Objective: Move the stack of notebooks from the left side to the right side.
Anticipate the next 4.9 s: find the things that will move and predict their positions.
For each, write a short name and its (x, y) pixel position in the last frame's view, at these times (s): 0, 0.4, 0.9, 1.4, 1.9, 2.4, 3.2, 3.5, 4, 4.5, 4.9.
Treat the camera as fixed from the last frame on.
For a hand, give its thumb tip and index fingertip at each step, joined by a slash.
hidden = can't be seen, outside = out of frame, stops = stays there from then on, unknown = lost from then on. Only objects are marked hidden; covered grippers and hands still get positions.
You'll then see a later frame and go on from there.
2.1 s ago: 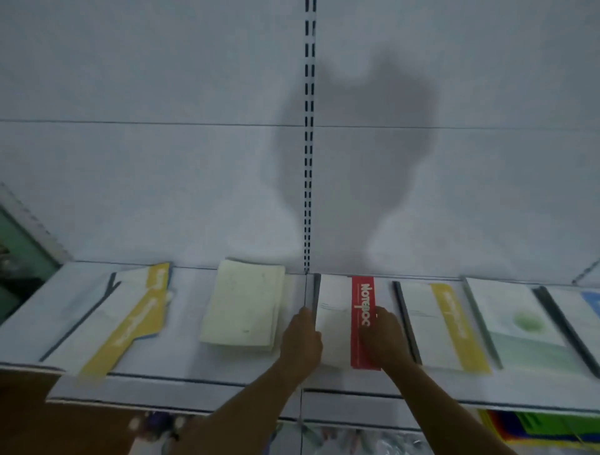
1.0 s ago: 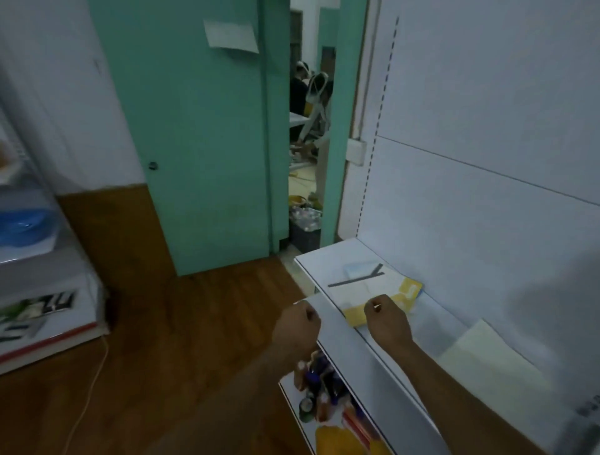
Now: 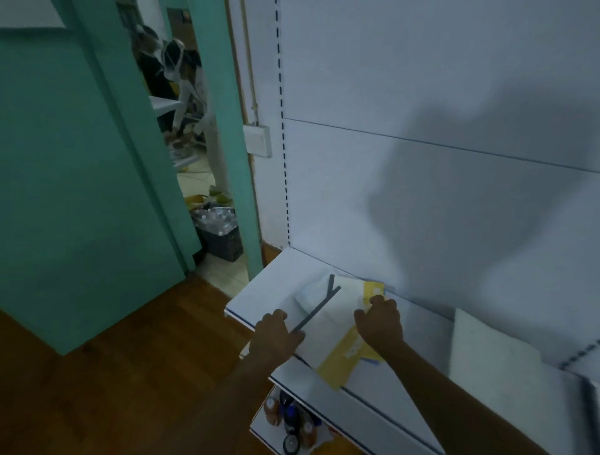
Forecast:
white notebooks with yellow stripe: (337, 328) (340, 319) outside (466, 370) hidden hidden outside outside outside stops
left hand: (304, 327)/(284, 312) (318, 316)/(306, 320) (322, 318)/(308, 325) (423, 348)/(413, 353) unknown
right hand: (360, 313)/(372, 304) (367, 318)/(389, 312) (360, 325)/(376, 330) (495, 372)/(501, 390) unknown

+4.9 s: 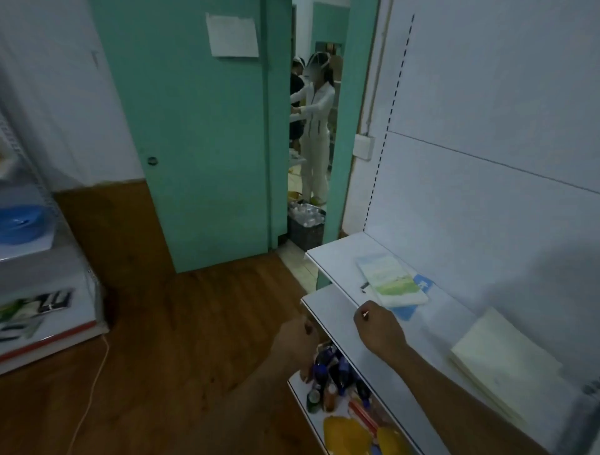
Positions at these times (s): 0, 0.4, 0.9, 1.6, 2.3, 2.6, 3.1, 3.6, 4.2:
notebooks with green meadow cover: (391, 281) (391, 281) (385, 281) (405, 282) outside hidden hidden hidden outside
left hand: (317, 330)/(316, 339) (317, 279)/(317, 285) (354, 264)/(351, 267) (397, 264)/(400, 261) outside unknown
right hand: (358, 310)/(359, 317) (367, 270)/(369, 276) (400, 269)/(408, 270) (428, 284)/(429, 296) unknown

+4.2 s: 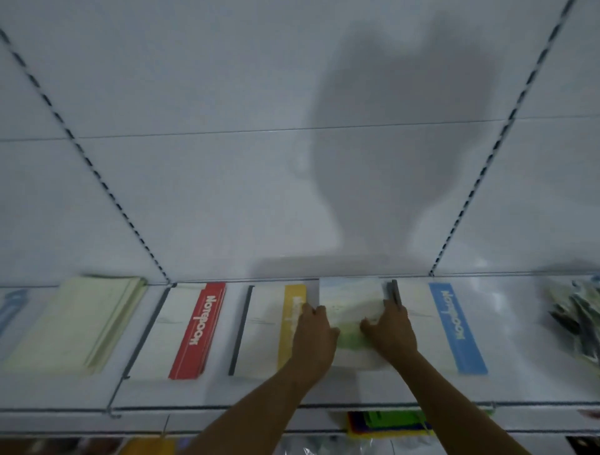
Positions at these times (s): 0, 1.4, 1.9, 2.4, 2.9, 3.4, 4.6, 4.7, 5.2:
white notebooks with blue stripe: (29, 317) (29, 317) (29, 317) (31, 339) (25, 354) (91, 350) outside outside (557, 354)
left hand: (337, 324)/(323, 309) outside outside outside outside outside outside outside (529, 345)/(522, 341)
right hand: (360, 321)/(380, 307) outside outside outside outside outside/(4, 364) outside outside outside

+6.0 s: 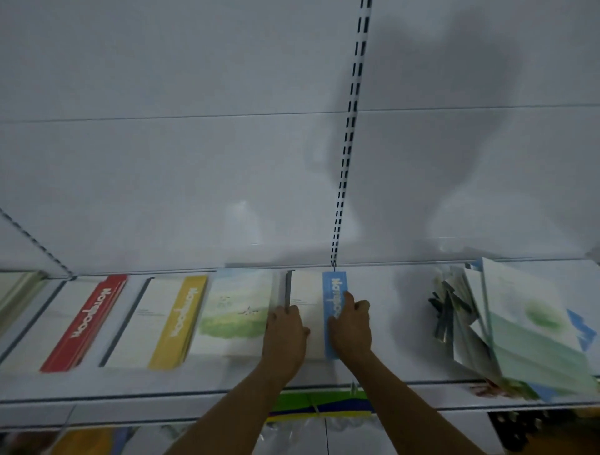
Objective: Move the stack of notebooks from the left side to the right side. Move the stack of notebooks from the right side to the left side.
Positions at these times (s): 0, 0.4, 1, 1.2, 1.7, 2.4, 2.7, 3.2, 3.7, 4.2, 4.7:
notebooks with green tree cover: (534, 324) (534, 324) (534, 324) (534, 324) (526, 324) (548, 317) (457, 276) (178, 364) (57, 411) (216, 310) (228, 317)
left hand: (307, 324)/(295, 312) (303, 318)/(302, 303) (307, 322)/(304, 312) (321, 315)/(312, 312) (500, 311)/(472, 323) (541, 322)/(524, 293) (455, 306)/(434, 268) (173, 410)/(122, 372) outside (194, 327)/(181, 302) (212, 326)/(199, 309)
right hand: (336, 316)/(345, 297) (331, 315)/(334, 302) (322, 338)/(334, 312) (343, 313)/(348, 301) (553, 318)/(573, 318) (571, 316)/(590, 318) (480, 270)/(483, 267) (200, 326)/(215, 294) (97, 369)/(124, 335) (237, 297)/(249, 287) (242, 310)/(264, 300)

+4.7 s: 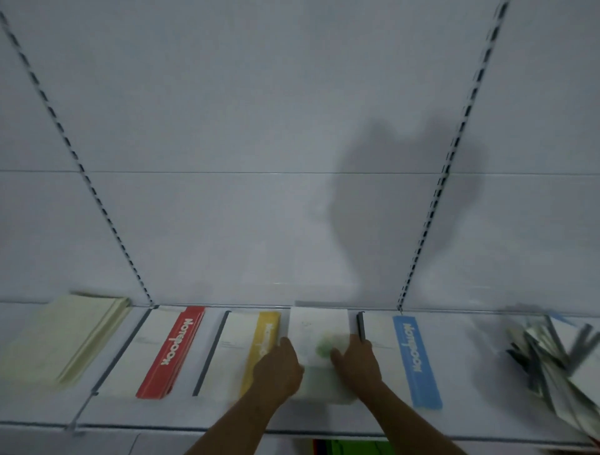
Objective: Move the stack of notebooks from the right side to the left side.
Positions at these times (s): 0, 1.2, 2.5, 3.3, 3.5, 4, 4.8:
notebooks with green tree cover: (321, 353) (358, 357) stops
white notebooks with blue stripe: (577, 352) (577, 352) (576, 380) (429, 340) (405, 357) (395, 356) (399, 355)
left hand: (304, 361)/(288, 343) outside outside/(576, 351) (454, 361)/(434, 336) (424, 373)/(398, 350) (402, 362)/(381, 340) outside/(591, 375)
right hand: (331, 348)/(346, 339) outside outside (482, 346)/(479, 339) (445, 364)/(446, 358) (423, 365)/(425, 354) outside

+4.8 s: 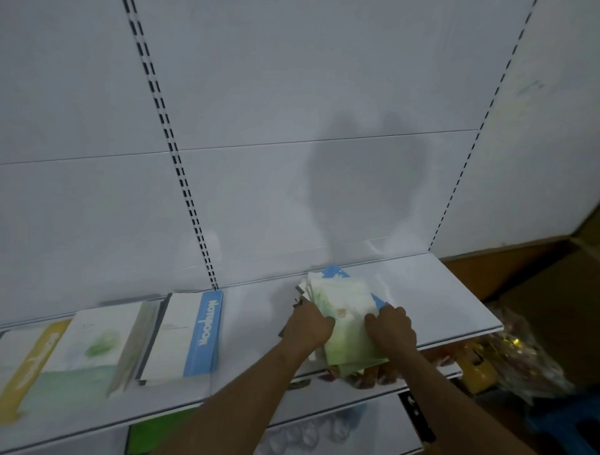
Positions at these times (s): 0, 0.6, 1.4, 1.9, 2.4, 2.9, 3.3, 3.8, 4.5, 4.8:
notebooks with green cottage cover: (349, 321) (270, 302) (78, 351) (97, 352) (101, 348) (89, 354) (84, 350) stops
white notebook with blue stripe: (373, 296) (373, 296) (373, 296) (373, 296) (373, 296) (373, 296) (373, 296) (351, 310) (316, 289) (233, 294)
left hand: (331, 319)/(323, 313) (243, 311)/(233, 308) (11, 369)/(5, 351) (42, 362)/(37, 351) (47, 359)/(43, 346) (80, 325)/(82, 319) (262, 319)/(261, 324) (332, 320)/(326, 332) (294, 293)/(290, 290) (209, 299)/(201, 301)
right hand: (371, 314)/(383, 311) (291, 285)/(301, 288) (82, 336)/(101, 341) (96, 346)/(121, 327) (105, 339)/(128, 323) (130, 313)/(148, 305) (321, 294)/(324, 303) (373, 295)/(376, 294) (337, 277)/(344, 280) (254, 279)/(260, 286)

